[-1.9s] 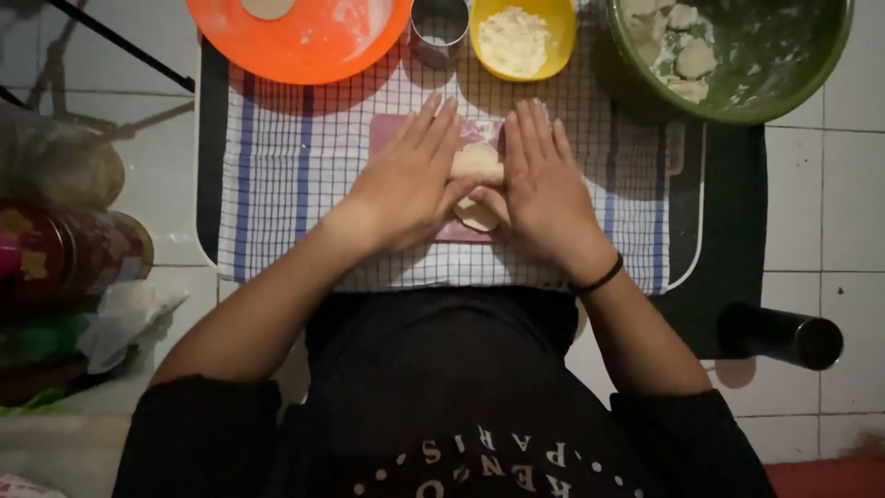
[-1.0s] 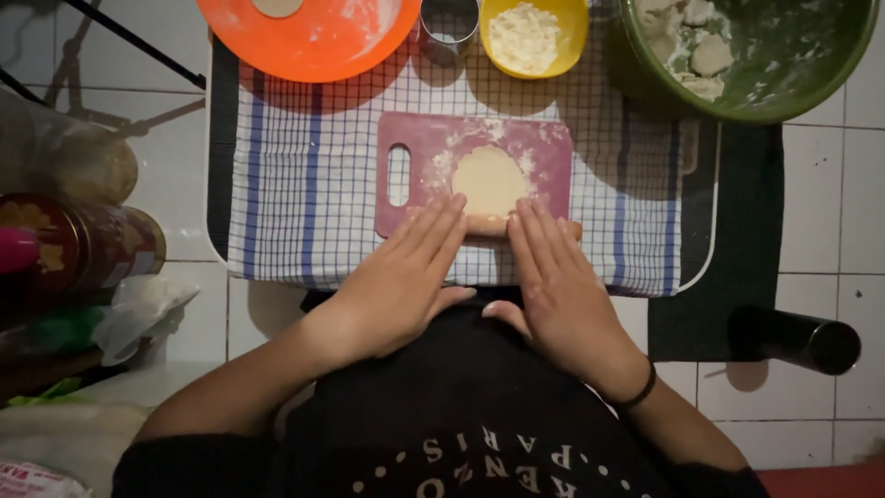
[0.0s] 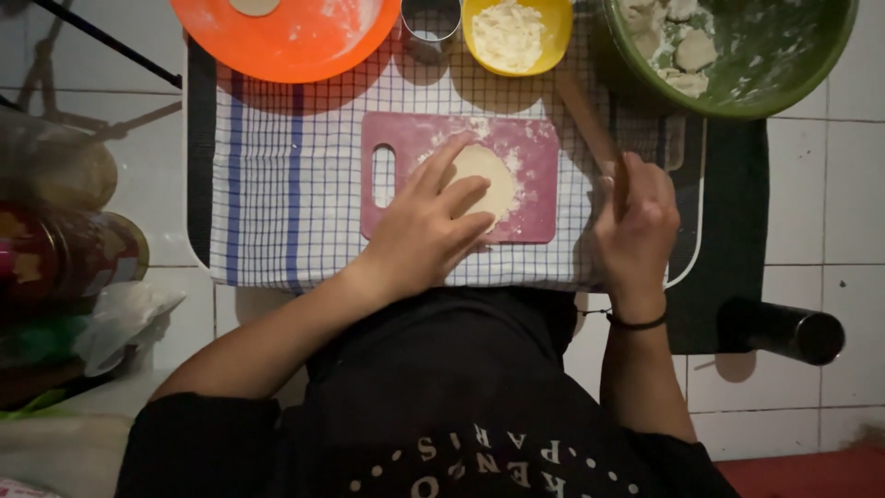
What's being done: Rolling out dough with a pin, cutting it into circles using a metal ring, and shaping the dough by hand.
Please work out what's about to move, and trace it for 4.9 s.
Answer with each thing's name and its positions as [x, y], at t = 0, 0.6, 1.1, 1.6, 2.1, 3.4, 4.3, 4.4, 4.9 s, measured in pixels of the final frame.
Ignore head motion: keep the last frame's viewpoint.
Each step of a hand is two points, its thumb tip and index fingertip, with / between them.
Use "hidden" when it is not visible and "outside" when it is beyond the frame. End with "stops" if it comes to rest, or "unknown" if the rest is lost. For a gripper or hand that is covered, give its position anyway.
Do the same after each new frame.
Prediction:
wooden rolling pin: [597, 141] [604, 131] [605, 141] [605, 141] [595, 136] [477, 189] [477, 152] [477, 143] [479, 175]
flat round piece of dough: [481, 185] [464, 174] [467, 174] [463, 179] [468, 184] [476, 176] stops
left hand: [502, 241]/[488, 218] [442, 206]/[427, 191] [447, 204]/[440, 166] [445, 218]/[445, 159] [458, 222]/[463, 158] [451, 236]/[436, 175] [466, 172]/[444, 111] [460, 151]/[436, 93] [459, 233]/[440, 162]
right hand: [605, 180]/[624, 152] [614, 171]/[622, 156] [497, 184]/[504, 165] [484, 165]/[499, 128] [590, 162]/[619, 141] [498, 226]/[516, 172] [490, 172]/[518, 104] [490, 148]/[521, 93] [492, 218]/[521, 146]

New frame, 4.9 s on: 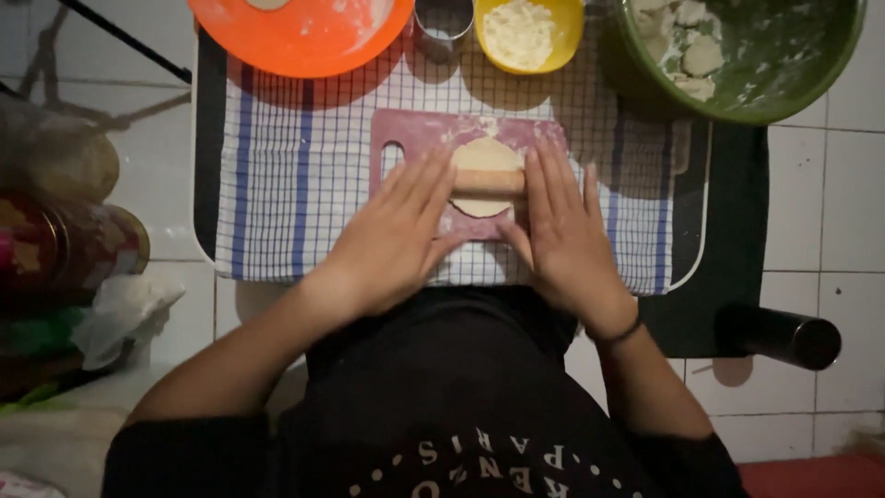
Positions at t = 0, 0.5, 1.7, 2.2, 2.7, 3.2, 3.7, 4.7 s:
wooden rolling pin: [488, 181] [486, 159] [492, 178] [492, 192] [491, 210] [595, 158] [621, 128] [615, 135]
metal ring cutter: [442, 22] [442, 22] [442, 22] [442, 22] [442, 22] [442, 22] [456, 28] [438, 103]
left hand: [465, 238]/[449, 166] [473, 183]/[450, 110] [460, 224]/[453, 149] [466, 259]/[455, 176] [449, 235]/[447, 169] [425, 86]/[425, 39] [449, 56]/[434, 43] [441, 139]/[416, 124]
right hand: [499, 224]/[531, 153] [501, 165]/[530, 103] [504, 219]/[531, 140] [499, 245]/[530, 169] [508, 229]/[508, 193] [609, 196]/[618, 165] [626, 195]/[637, 152] [516, 252]/[556, 168]

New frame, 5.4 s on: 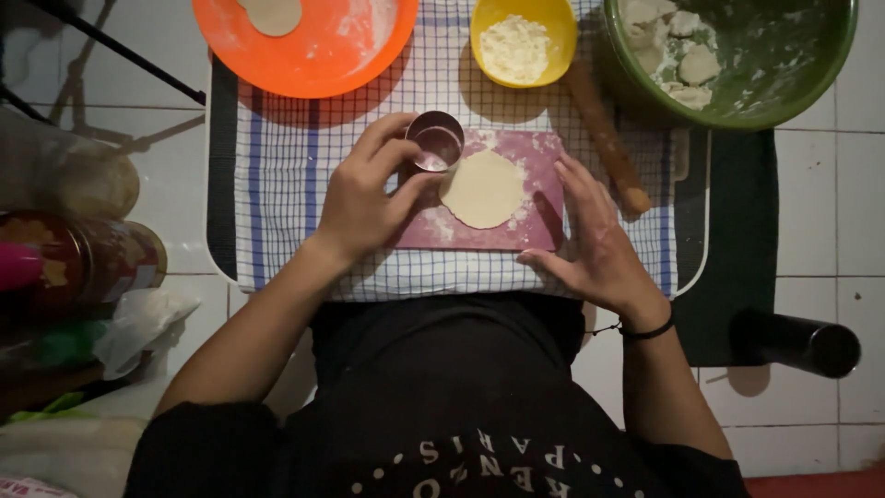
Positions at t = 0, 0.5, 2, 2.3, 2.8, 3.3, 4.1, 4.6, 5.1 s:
left hand: [440, 172]/[421, 155] [425, 251]/[371, 139] [457, 274]/[462, 277] [453, 275]/[460, 280] [453, 273]/[459, 280] [452, 273]/[457, 277] [529, 244]/[528, 231] [535, 237]/[537, 231] [476, 259]/[482, 228]
right hand: [519, 260]/[554, 163] [530, 261]/[564, 162] [491, 252]/[495, 192] [488, 250]/[503, 180] [504, 251]/[531, 175] [526, 249]/[565, 171] [521, 257]/[583, 169] [522, 265]/[584, 169] [525, 268]/[577, 174]

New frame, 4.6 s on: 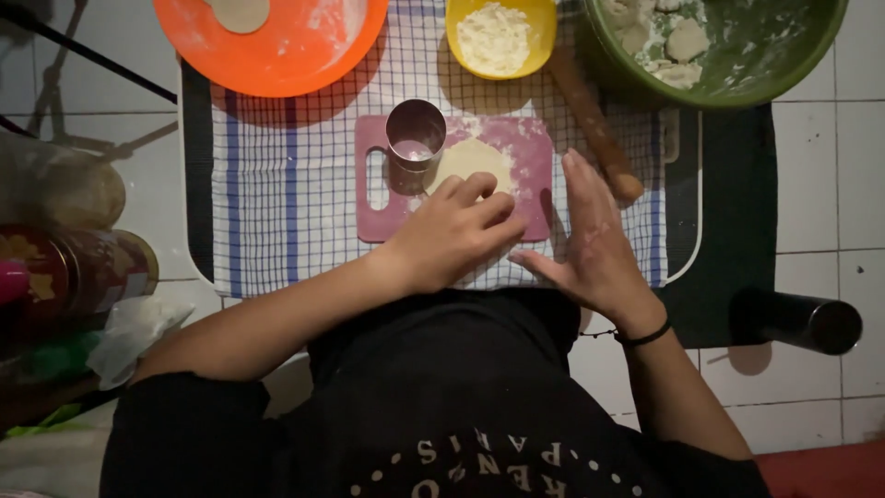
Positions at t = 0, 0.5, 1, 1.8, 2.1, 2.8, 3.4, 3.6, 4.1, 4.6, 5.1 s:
metal ring cutter: [415, 138] [415, 138] [415, 138] [420, 142] [453, 170] [460, 169] stops
left hand: [519, 231]/[521, 224] [462, 256]/[466, 224] [392, 246]/[362, 152] [435, 175]/[417, 96] [462, 205]/[445, 107] [456, 219]/[444, 105] [462, 198]/[458, 117] [455, 186]/[460, 136] [456, 189]/[459, 137] [454, 186]/[451, 140] [455, 189]/[454, 146]
right hand: [511, 259]/[566, 157] [514, 262]/[559, 163] [516, 256]/[555, 148] [511, 196]/[493, 167] [467, 197]/[476, 137] [474, 207]/[475, 137] [462, 206]/[480, 135] [477, 184]/[480, 140] [476, 178]/[480, 146] [474, 175]/[481, 153] [485, 173]/[479, 150]

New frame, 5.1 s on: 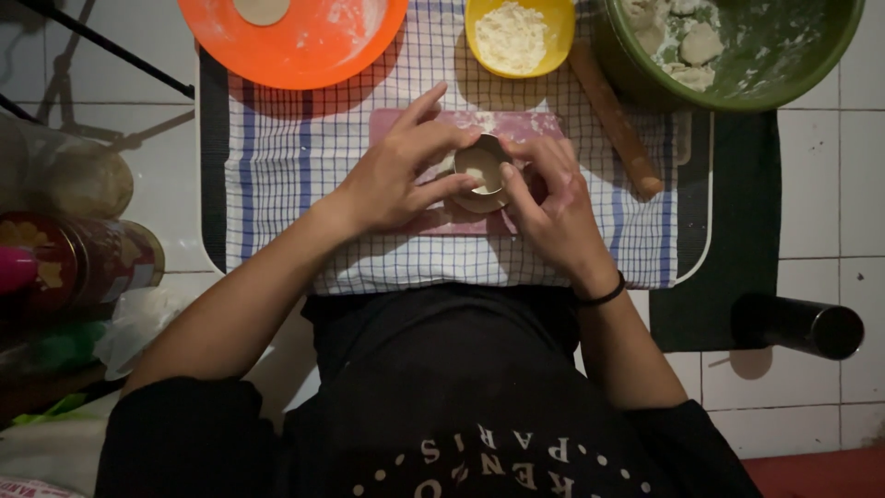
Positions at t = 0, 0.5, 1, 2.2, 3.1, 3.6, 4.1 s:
left hand: [476, 187]/[476, 146] [459, 205]/[474, 129] [453, 197]/[471, 106] [453, 197]/[473, 115] stops
right hand: [507, 173]/[501, 150] [459, 182]/[468, 135] [458, 183]/[452, 157] [462, 187]/[454, 177] [461, 192]/[454, 178] [445, 178]/[452, 151] [451, 205]/[471, 132]

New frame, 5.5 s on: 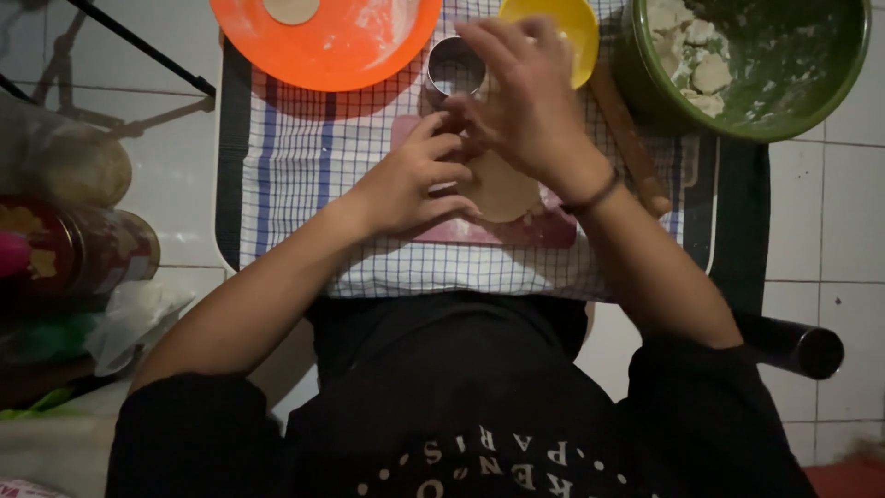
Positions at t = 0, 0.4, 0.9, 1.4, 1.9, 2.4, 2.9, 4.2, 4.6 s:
flat round piece of dough: [495, 185] [491, 185] [494, 186] [483, 189] [489, 194] [482, 195] [507, 175] outside outside
left hand: [474, 213]/[470, 189] [482, 214]/[484, 191] [481, 212]/[485, 192] [481, 225]/[486, 180] [478, 214]/[473, 191] [476, 214]/[486, 164] [476, 211]/[484, 156] outside [380, 137]/[366, 124]
right hand: [456, 101]/[456, 29] [514, 175]/[521, 158] [513, 162]/[519, 141] [480, 196]/[486, 182] [482, 192]/[497, 159] [492, 188]/[494, 162] [516, 171]/[518, 163] outside [430, 81]/[428, 72]

